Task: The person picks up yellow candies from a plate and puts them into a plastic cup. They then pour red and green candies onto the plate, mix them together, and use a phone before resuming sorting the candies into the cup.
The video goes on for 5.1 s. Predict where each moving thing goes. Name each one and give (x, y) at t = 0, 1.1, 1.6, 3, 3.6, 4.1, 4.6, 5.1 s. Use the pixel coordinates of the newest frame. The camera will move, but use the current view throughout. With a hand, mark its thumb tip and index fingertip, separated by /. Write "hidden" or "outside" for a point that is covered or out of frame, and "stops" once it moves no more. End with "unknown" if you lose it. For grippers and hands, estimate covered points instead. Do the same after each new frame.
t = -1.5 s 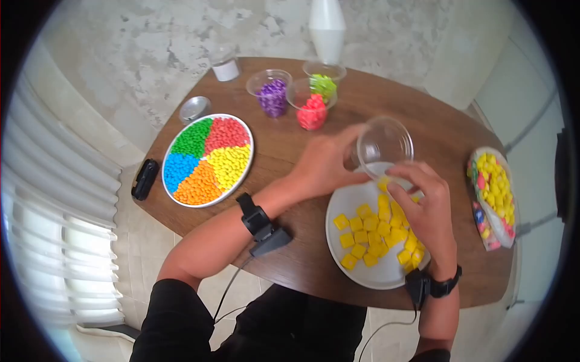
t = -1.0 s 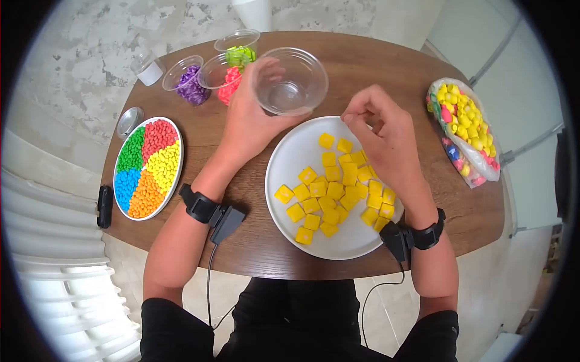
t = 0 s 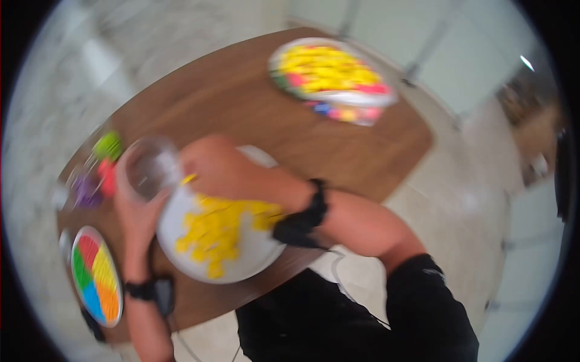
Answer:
yellow square candy: (188, 179) (167, 172) (152, 181) hidden hidden hidden (153, 183) (153, 183)
yellow square candy: (185, 190) (185, 190) (185, 190) (192, 177) (162, 177) (171, 178) stops
right hand: (193, 183)/(190, 175) (179, 177)/(171, 169) (182, 175)/(180, 171) (203, 182)/(205, 170) (184, 170)/(176, 168) (185, 175)/(180, 171) unknown

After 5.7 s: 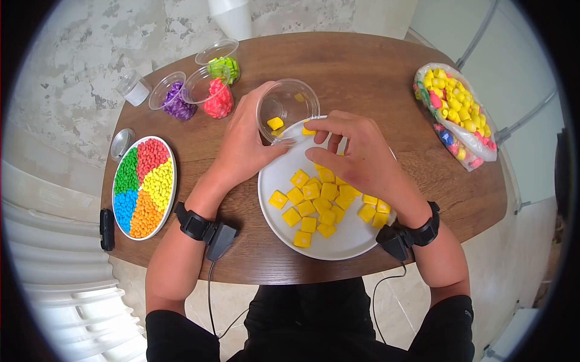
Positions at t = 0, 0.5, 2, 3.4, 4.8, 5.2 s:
clear plastic cup: (287, 112) (288, 112) (288, 112) (268, 108) (285, 112) (284, 109)
yellow square candy: (309, 129) (307, 127) (300, 128) (281, 123) stops
left hand: (284, 142)/(276, 83) (285, 142)/(276, 83) (286, 141)/(276, 84) (273, 134)/(263, 81) (284, 142)/(275, 85) (284, 142)/(273, 84)
right hand: (313, 154)/(310, 131) (313, 157)/(308, 130) (313, 159)/(309, 131) (314, 163)/(317, 147) (331, 132)/(325, 128) (332, 134)/(321, 119)

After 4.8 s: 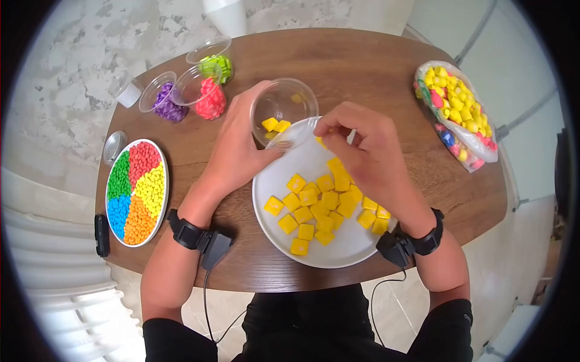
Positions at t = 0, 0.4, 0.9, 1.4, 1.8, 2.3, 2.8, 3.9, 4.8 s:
yellow square candy: (320, 140) (324, 130) (314, 127) (315, 144) (316, 155) (317, 168) (313, 166) (310, 161) (320, 142)
right hand: (333, 137)/(327, 132) (334, 139)/(323, 122) (321, 137)/(315, 124) (330, 130)/(330, 126) (328, 149)/(327, 150) (325, 168)/(324, 157) (316, 171)/(320, 164) (317, 172)/(318, 163) (332, 164)/(344, 164)

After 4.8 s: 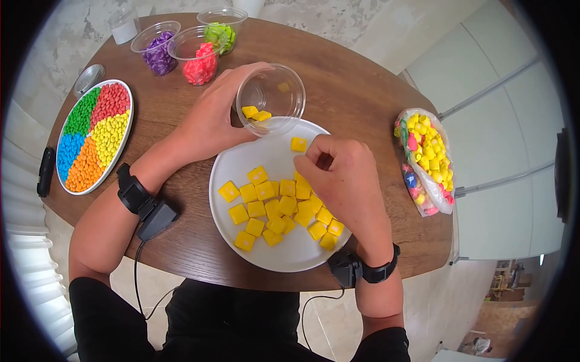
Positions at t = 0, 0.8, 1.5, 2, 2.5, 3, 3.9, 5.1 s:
yellow square candy: (298, 144) (298, 144) (298, 144) (298, 144) (298, 143) (277, 149) (295, 144) (278, 166)
yellow square candy: (302, 178) (290, 181) (301, 155) (264, 109) (259, 106) stops
right hand: (304, 167)/(314, 172) (298, 184)/(295, 175) (312, 150)/(310, 144) (318, 136)/(315, 127) (306, 156)/(306, 140) (308, 150)/(310, 152) (309, 142)/(310, 146) (281, 179)/(288, 167)

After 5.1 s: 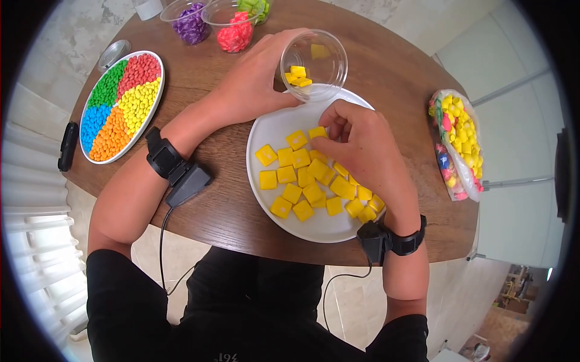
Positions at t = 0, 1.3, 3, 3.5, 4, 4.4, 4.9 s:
yellow square candy: (317, 133) (306, 73) (307, 72) hidden hidden hidden (306, 73)
yellow square candy: (319, 154) (319, 154) (335, 138) (332, 137) (337, 126) (330, 133) (329, 132)
right hand: (320, 145)/(327, 134) (333, 132)/(334, 131) (337, 145)/(345, 139) (333, 144)/(334, 138) (340, 135)/(339, 128) (336, 140)/(335, 131) (337, 139)/(336, 132)

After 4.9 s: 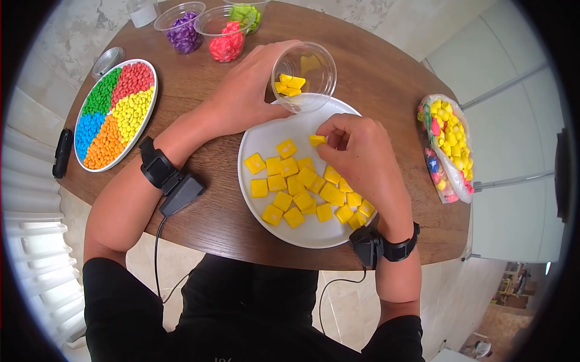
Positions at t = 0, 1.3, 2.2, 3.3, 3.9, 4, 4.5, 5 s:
yellow square candy: (318, 140) (325, 135) (326, 136) (324, 136) (329, 141) (329, 140) (334, 130) (322, 143)
right hand: (326, 147)/(326, 140) (329, 142)/(330, 136) (328, 144)/(330, 136) (331, 143)/(331, 137) (332, 148)/(329, 138) (331, 146)/(328, 139) (335, 135)/(332, 126) (326, 150)/(323, 139)

